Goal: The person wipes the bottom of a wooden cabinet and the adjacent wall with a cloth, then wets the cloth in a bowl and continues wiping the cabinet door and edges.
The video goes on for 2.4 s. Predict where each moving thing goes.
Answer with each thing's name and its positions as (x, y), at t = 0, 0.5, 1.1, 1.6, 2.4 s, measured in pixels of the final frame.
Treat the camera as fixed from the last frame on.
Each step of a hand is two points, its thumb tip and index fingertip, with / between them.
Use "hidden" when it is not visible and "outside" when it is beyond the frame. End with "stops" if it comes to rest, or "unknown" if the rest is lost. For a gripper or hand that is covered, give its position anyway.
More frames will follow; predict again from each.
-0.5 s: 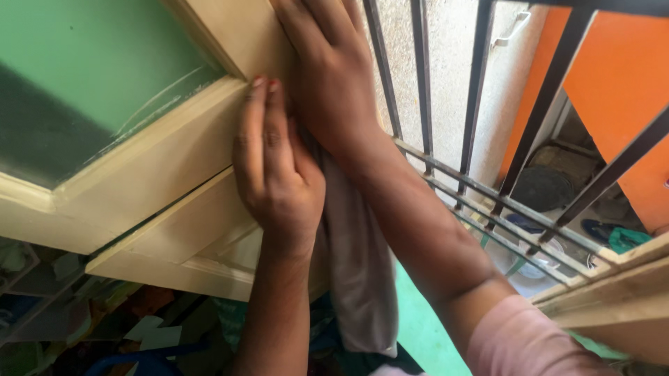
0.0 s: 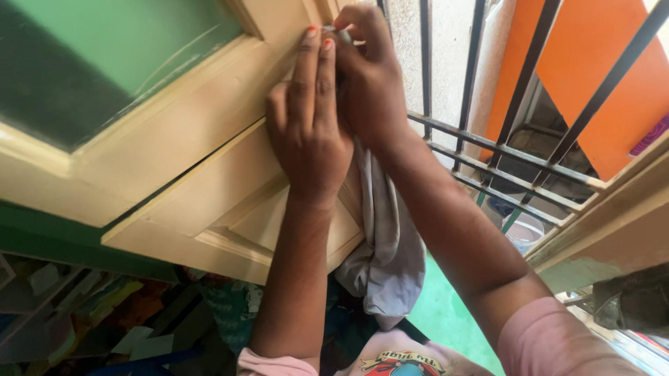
grey cloth: (385, 230) (363, 223) (404, 182) (405, 196) (410, 194)
left hand: (324, 85)/(325, 44) (297, 76)/(296, 18) (348, 52)/outside (351, 60)/outside (369, 57)/(368, 30)
right hand: (325, 57)/(323, 41) outside (345, 4)/outside (351, 0)/outside outside

